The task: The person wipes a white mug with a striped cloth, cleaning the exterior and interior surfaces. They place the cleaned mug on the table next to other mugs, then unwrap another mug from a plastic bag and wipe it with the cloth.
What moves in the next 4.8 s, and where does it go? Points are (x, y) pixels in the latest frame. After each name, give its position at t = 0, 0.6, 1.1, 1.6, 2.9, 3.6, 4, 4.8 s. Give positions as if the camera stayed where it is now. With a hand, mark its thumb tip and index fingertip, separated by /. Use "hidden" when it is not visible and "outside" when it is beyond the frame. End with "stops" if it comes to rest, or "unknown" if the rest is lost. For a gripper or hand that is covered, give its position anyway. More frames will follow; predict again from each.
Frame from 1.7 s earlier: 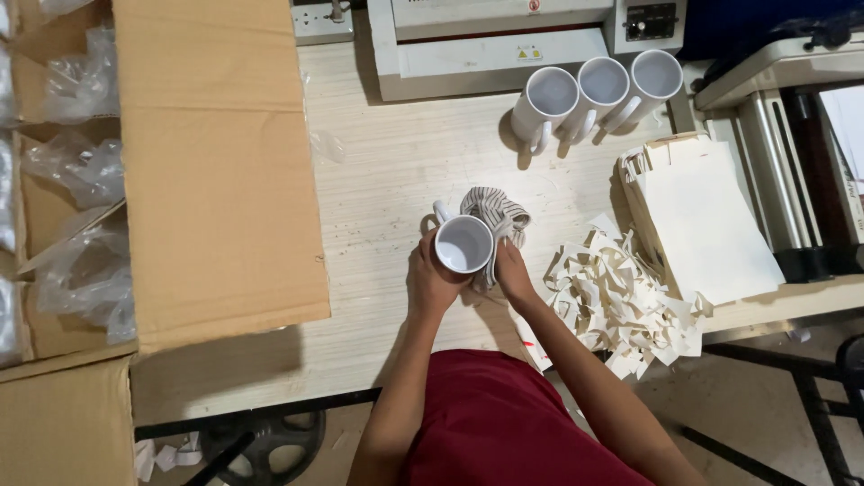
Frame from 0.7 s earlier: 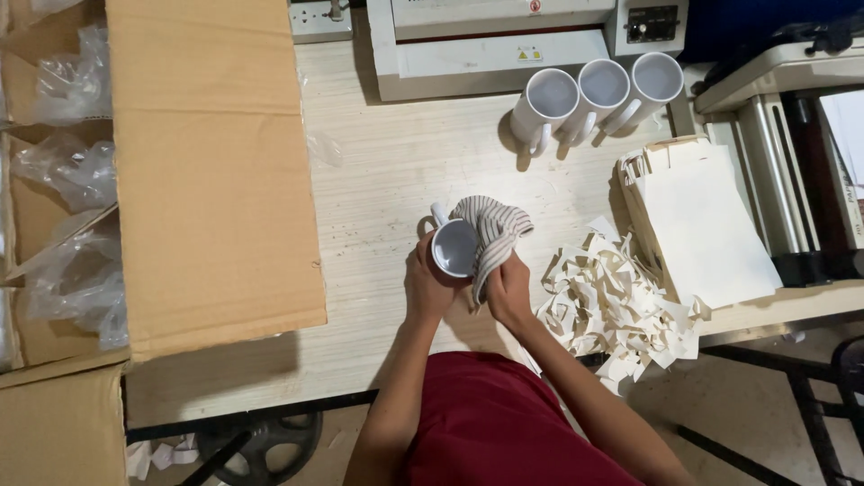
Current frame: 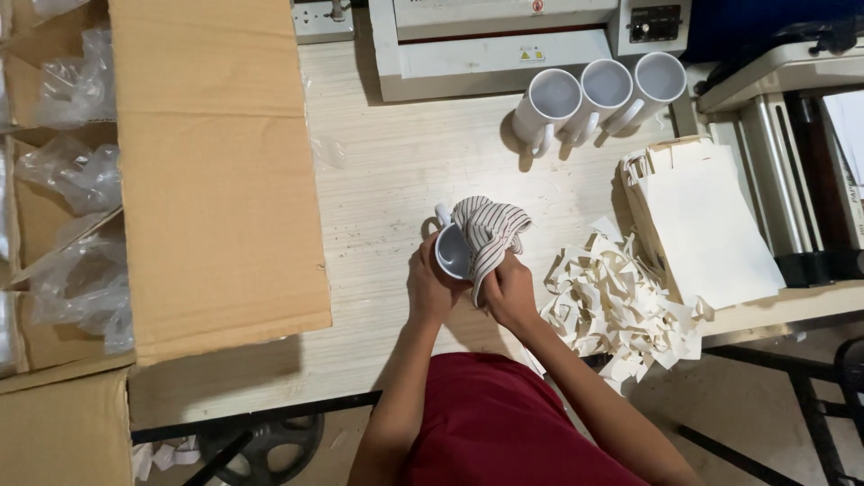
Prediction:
white ceramic mug: (456, 251) (460, 251) (460, 249) (459, 251) (465, 251) (464, 251) (462, 252) (494, 149)
striped cloth: (490, 232) (491, 227) (500, 233) (488, 223) (483, 216) (483, 219) (485, 222) (533, 336)
left hand: (478, 279)/(439, 233) (482, 281)/(440, 233) (478, 272)/(439, 232) (478, 276)/(439, 233) (485, 275)/(437, 235) (483, 277)/(439, 234) (481, 274)/(440, 234) (522, 178)/(466, 146)
right hand: (489, 262)/(488, 267) (501, 236)/(501, 253) (504, 242)/(500, 256) (501, 234)/(497, 252) (491, 229)/(488, 237) (492, 233)/(488, 239) (498, 239)/(486, 239) (525, 305)/(522, 309)

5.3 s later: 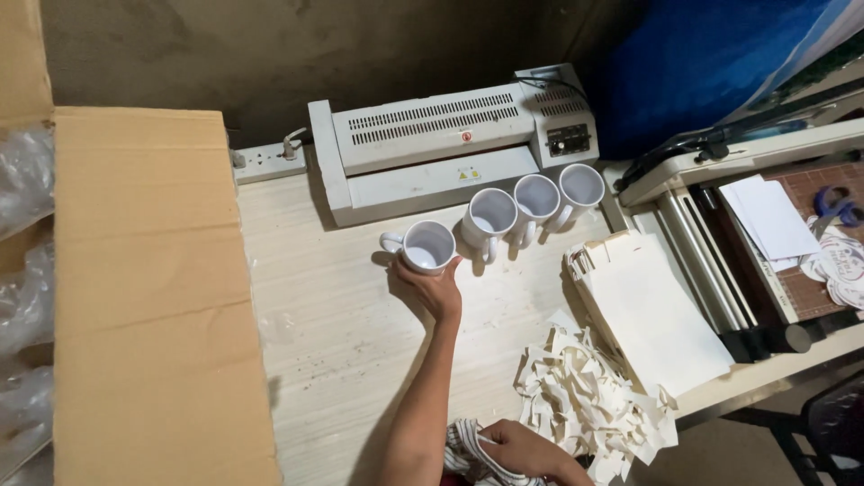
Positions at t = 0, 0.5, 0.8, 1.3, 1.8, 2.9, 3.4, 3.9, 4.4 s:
white ceramic mug: (428, 248) (431, 239) (429, 239) (435, 226) (450, 230) (447, 218) (433, 221) stops
striped cloth: (475, 454) (478, 454) (475, 458) (476, 456) (478, 456) (478, 465) (470, 436) (468, 406) (468, 399)
left hand: (464, 257)/(393, 256) (460, 265)/(392, 252) (444, 270)/(400, 225) (445, 254)/(408, 234) (457, 268)/(437, 250) (463, 254)/(441, 238) (470, 304)/(458, 283) outside outside
right hand: (477, 444)/(478, 455) (468, 447)/(480, 461) (461, 451)/(472, 465) (463, 448)/(473, 461) (463, 454)/(474, 465) (465, 459)/(479, 468) (471, 420)/(476, 430) (472, 396)/(467, 393) (479, 381)/(473, 380)

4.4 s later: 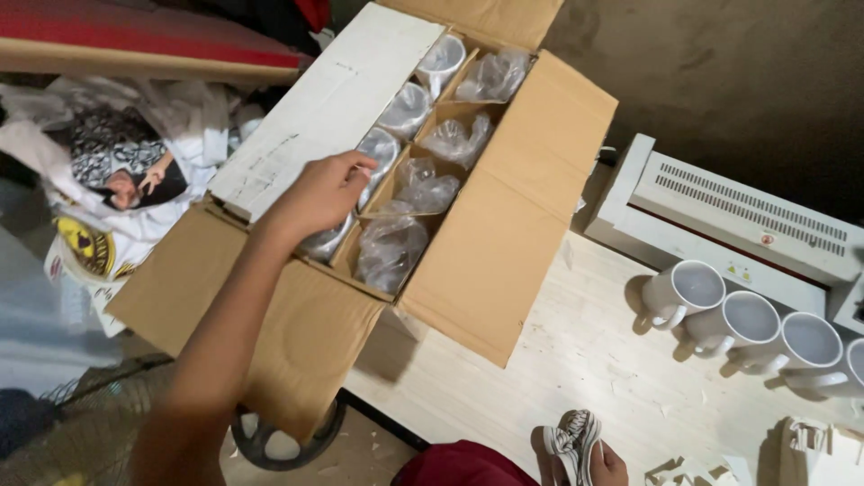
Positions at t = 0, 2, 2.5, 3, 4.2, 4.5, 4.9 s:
striped cloth: (572, 444) hidden hidden (545, 425) stops
white ceramic mug: (441, 58) (367, 51) (375, 50) (373, 46) (369, 42) (370, 48) (370, 50)
clear plastic bag: (440, 61) (367, 53) (375, 50) (373, 46) (363, 35) (364, 40) (365, 43)
left hand: (366, 173)/(370, 167) (366, 79)/(366, 66) (378, 72)/(385, 60) (387, 73)/(377, 70) (325, 15)/(325, 0) (324, 9)/(326, 5) (320, 8)/outside

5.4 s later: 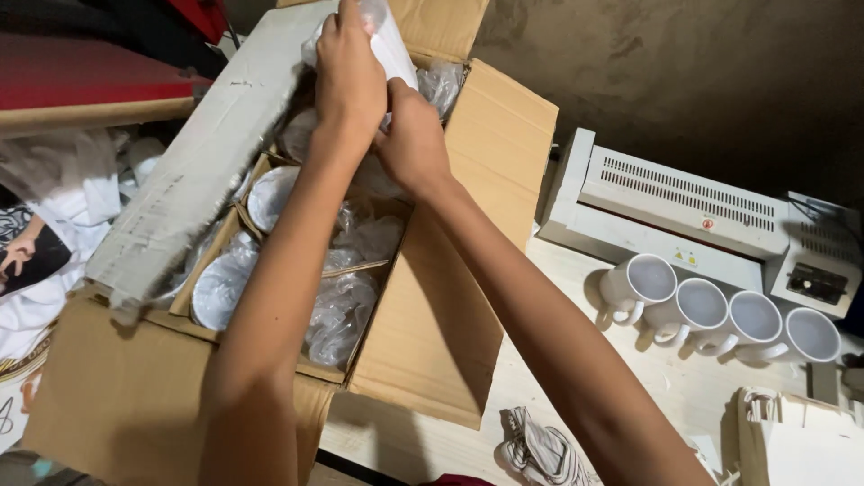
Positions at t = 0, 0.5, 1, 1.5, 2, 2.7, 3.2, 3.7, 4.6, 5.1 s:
striped cloth: (541, 450) (541, 450) (541, 450) (541, 450) (541, 450) (541, 450) (541, 450) (541, 450) outside outside
white ceramic mug: (382, 54) (408, 70) (426, 106) (551, 166) (654, 304) (651, 432) (605, 413) (589, 410) stops
clear plastic bag: (378, 47) (410, 70) (426, 105) (554, 167) (645, 299) (642, 427) (597, 412) (582, 409) (587, 416) (580, 409)
left hand: (359, 37)/(358, 7) (360, 9)/outside (370, 42)/(378, 26) (488, 100)/(526, 87) (610, 213)/(626, 230) (608, 374)/(620, 356) (567, 371)/(582, 356) (556, 370)/(573, 361) (559, 395)/(553, 389) (566, 393)/(561, 393)
right hand: (367, 126)/(384, 98) (420, 122)/(422, 109) (446, 171)/(446, 163) (548, 257)/(546, 238) (621, 372)/(623, 349) (638, 483)/(635, 471) (607, 452)/(606, 442) (592, 449)/(591, 445) outside (589, 430)/(588, 415)

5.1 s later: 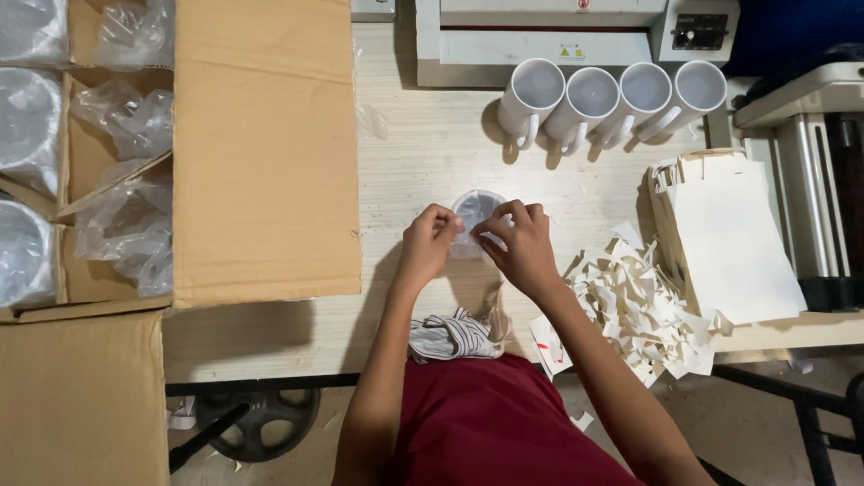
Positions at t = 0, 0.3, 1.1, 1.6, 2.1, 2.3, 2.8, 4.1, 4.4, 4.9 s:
left hand: (458, 220)/(455, 222) (428, 214)/(429, 212) (419, 212)/(414, 212) (446, 209)/(443, 208) (446, 208)/(439, 199) (458, 210)/(452, 202) (452, 190)/(452, 191) (455, 250)/(445, 247) (447, 244)/(437, 241) (467, 268)/(457, 260)
right hand: (483, 242)/(478, 230) (497, 252)/(495, 241) (484, 213)/(485, 206) (477, 227)/(477, 210) (484, 220)/(491, 201) (489, 218)/(493, 203) (506, 193)/(507, 185) (503, 219)/(503, 213) (522, 214)/(524, 209) (528, 237)/(522, 231)

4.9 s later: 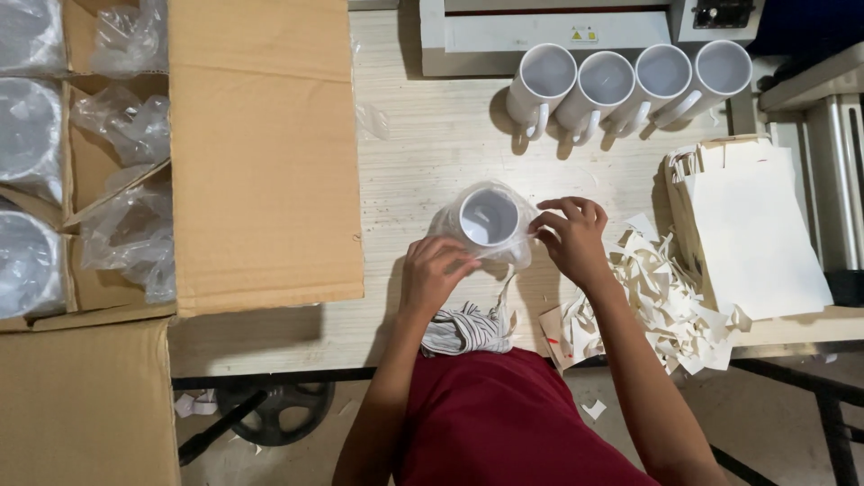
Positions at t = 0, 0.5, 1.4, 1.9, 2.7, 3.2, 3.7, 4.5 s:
clear plastic bag: (486, 229) (487, 227) (488, 243) (491, 249) (500, 254) (493, 259) (489, 261) (480, 255)
left hand: (477, 267)/(466, 259) (504, 248)/(460, 184) (502, 261)/(449, 183) (503, 258)/(451, 191) (501, 253)/(451, 187) (488, 251)/(453, 194) (503, 268)/(448, 195) (470, 252)/(450, 210)
right hand: (540, 235)/(534, 229) (499, 223)/(510, 186) (500, 222)/(509, 192) (507, 255)/(520, 234) (516, 270)/(526, 251) (510, 257)/(514, 245) (500, 265)/(518, 225) (512, 238)/(509, 202)

